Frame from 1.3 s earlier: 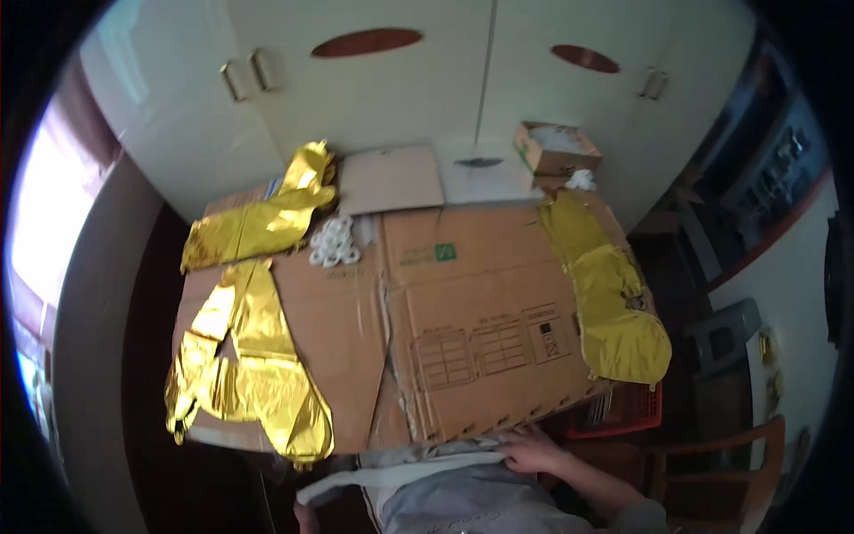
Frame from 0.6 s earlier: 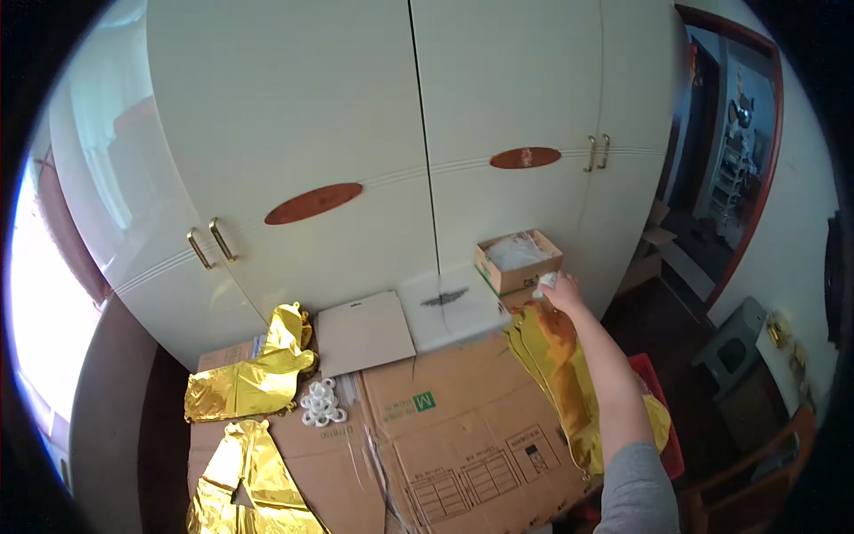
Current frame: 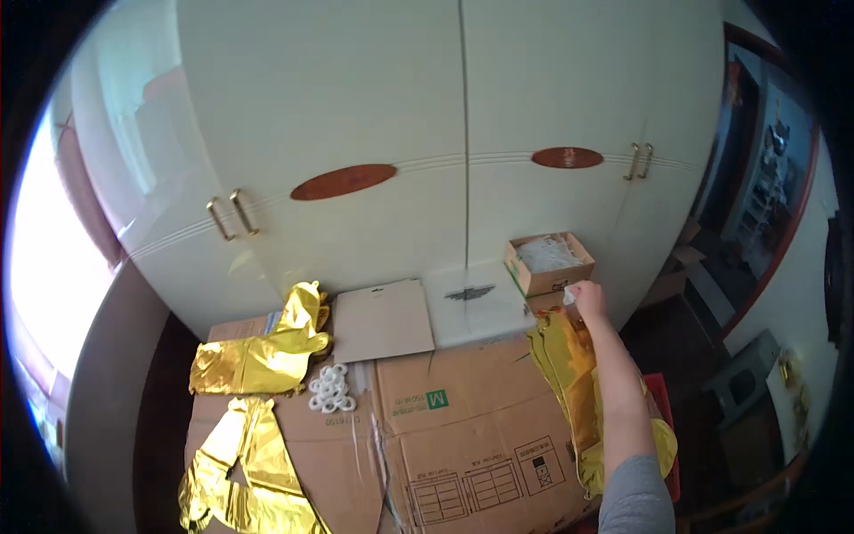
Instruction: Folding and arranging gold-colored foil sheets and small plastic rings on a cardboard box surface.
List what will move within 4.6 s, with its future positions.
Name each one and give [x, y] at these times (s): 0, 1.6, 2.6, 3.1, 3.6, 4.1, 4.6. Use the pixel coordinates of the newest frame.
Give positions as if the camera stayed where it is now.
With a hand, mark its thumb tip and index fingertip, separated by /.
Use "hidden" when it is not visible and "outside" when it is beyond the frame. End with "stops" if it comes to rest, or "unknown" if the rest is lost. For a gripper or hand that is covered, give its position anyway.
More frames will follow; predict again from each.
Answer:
left hand: outside [574, 304]/[569, 303] unknown
right hand: [573, 289]/[574, 286] [583, 303]/[583, 302] unknown

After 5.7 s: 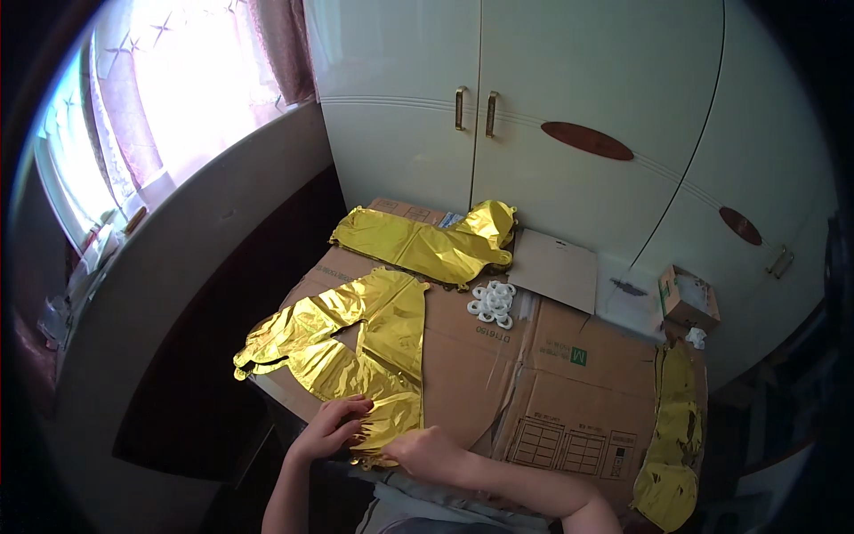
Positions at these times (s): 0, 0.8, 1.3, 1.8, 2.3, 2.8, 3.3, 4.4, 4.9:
gold foil number 4 balloon: [370, 352] [370, 352] [370, 352] [370, 352] [370, 352] [367, 352] [366, 352] [351, 333] [326, 318]
left hand: [357, 422]/[365, 410] [313, 393]/[311, 371] [301, 373]/[290, 352] [351, 459]/[352, 438] [373, 468]/[374, 458] [364, 455]/[366, 449] [363, 435]/[358, 432] [283, 347]/[286, 351] [241, 330]/[246, 339]
right hand: [391, 459]/[392, 454] [359, 440]/[356, 406] [360, 450]/[357, 412] [373, 428]/[365, 413] [387, 428]/[375, 412] [403, 455]/[393, 435] [406, 427]/[401, 418] [394, 408]/[396, 364] [394, 410]/[395, 356]

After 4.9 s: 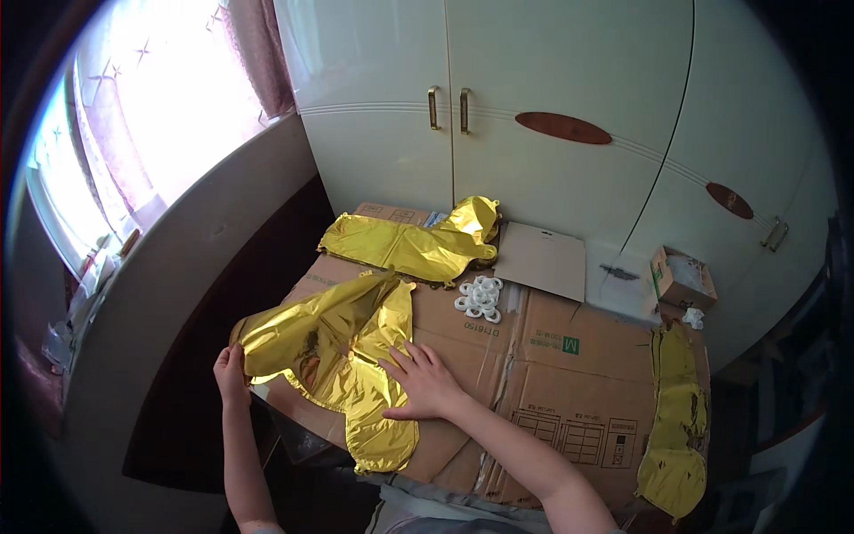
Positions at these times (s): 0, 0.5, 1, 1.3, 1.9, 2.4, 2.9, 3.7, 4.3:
gold foil number 4 balloon: [318, 324] [289, 334] stops
gold foil number 4 balloon: [367, 374] [367, 374] [367, 374] [367, 374] [367, 374] [367, 374] [349, 365] [344, 363] [330, 338]
left hand: [236, 342]/[241, 350] [213, 363]/[218, 373] [311, 411]/[305, 397] [371, 477]/[373, 460] [366, 462]/[361, 456] [368, 459]/[371, 453] [366, 460]/[371, 455] [367, 423]/[363, 422] [265, 322]/[268, 329]
right hand: [388, 410]/[385, 357] [387, 411]/[386, 357] [389, 403]/[388, 355] [389, 399]/[390, 354] [393, 389]/[397, 348] [393, 421]/[387, 385] [401, 453]/[398, 448] [387, 456]/[386, 446] [388, 394]/[384, 357]

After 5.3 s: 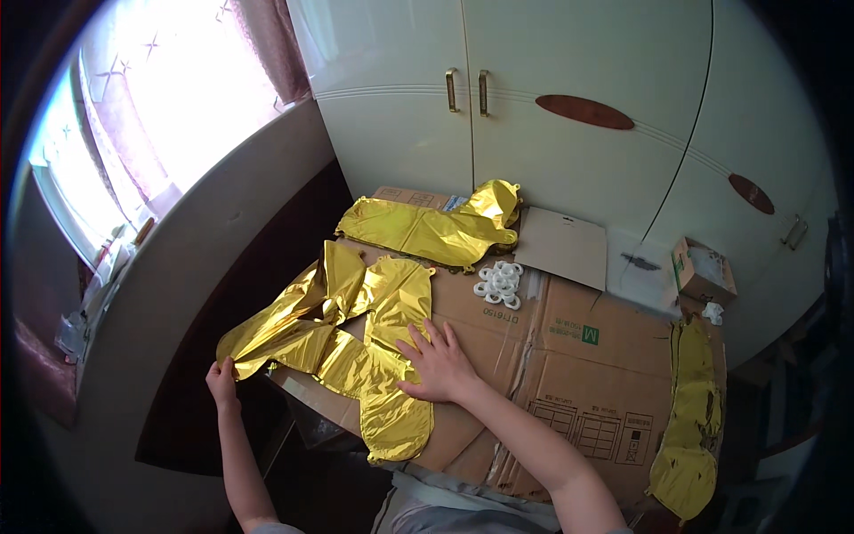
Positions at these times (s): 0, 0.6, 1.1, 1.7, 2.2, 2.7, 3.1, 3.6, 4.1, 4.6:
gold foil number 4 balloon: [302, 318] [282, 311] [302, 316] [302, 316] [302, 316] [302, 316] [302, 316] hidden hidden hidden
gold foil number 4 balloon: [376, 347] [376, 347] [376, 347] [358, 353] [360, 348] [362, 342] [347, 329] [307, 304] [295, 321] [300, 317]
left hand: [228, 356]/[231, 361] [201, 336]/[206, 339] [269, 369]/[255, 356] [384, 456]/[383, 445] [374, 437]/[372, 429] [346, 381]/[342, 379] [286, 317]/[287, 316] [225, 319]/[229, 326] [221, 349]/[224, 354] [326, 411]/[324, 398]

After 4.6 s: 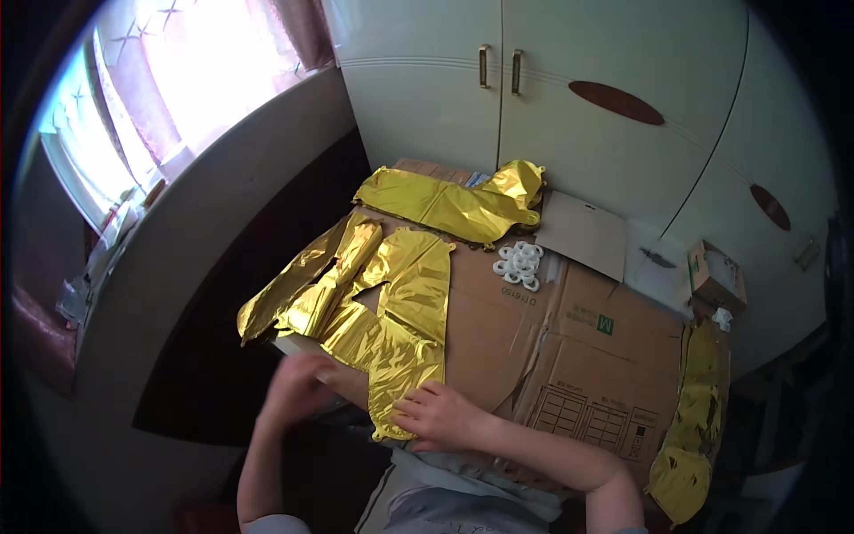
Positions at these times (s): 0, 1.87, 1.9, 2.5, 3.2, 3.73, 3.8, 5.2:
gold foil number 4 balloon: [387, 319] [385, 320] [386, 320] [383, 329] [310, 282] [308, 293] stops
left hand: [331, 383]/[330, 369] [383, 404]/[381, 399] [383, 404]/[380, 400] [350, 314]/[349, 312] [223, 298]/[226, 303] [231, 341]/[231, 344] [227, 343]/[225, 345] [389, 411]/[382, 403]
right hand: [413, 441]/[401, 418] [407, 420]/[402, 409] [406, 419]/[402, 408] [413, 434]/[413, 424] [415, 429]/[415, 420] [410, 425]/[414, 416] [409, 426]/[413, 417] [412, 401]/[413, 394]

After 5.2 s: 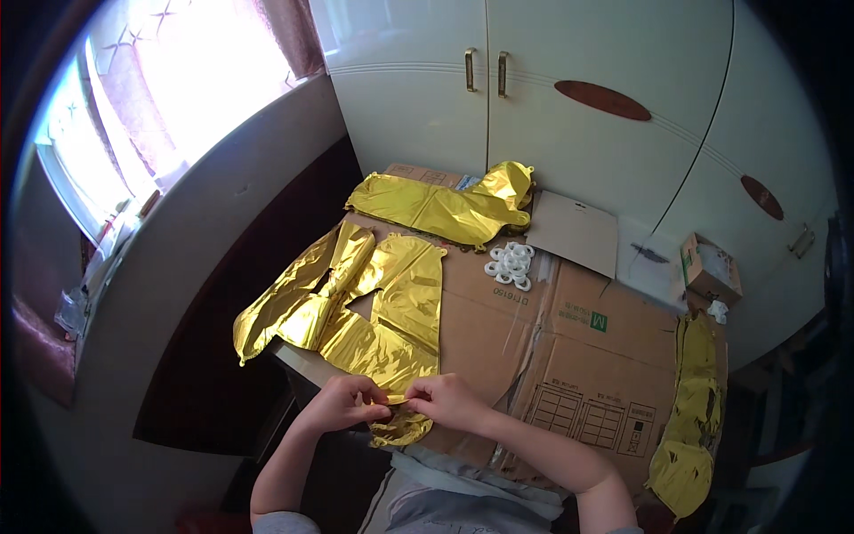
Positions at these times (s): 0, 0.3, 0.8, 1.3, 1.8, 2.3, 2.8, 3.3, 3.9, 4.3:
gold foil number 4 balloon: [382, 327] [382, 327] [382, 326] [378, 323] [335, 268] [303, 302] [307, 297] [307, 297] hidden hidden
gold foil number 4 balloon: hidden hidden hidden [385, 334] [385, 334] [385, 334] [383, 328] [381, 326] [315, 290] [299, 302]
left hand: [386, 413]/[380, 405] [387, 409]/[382, 405] [387, 381]/[378, 386] [351, 294]/[346, 297] [241, 252]/[242, 258] [221, 335]/[222, 340] [368, 396]/[365, 379] [359, 346]/[356, 347] [232, 313]/[236, 318] [235, 349]/[231, 347]
right hand: [408, 403]/[410, 396] [408, 406]/[412, 396] [409, 417]/[404, 398] [422, 424]/[416, 413] [416, 422]/[412, 411] [413, 421]/[414, 412] [408, 410]/[415, 400] [411, 418]/[406, 409] stops

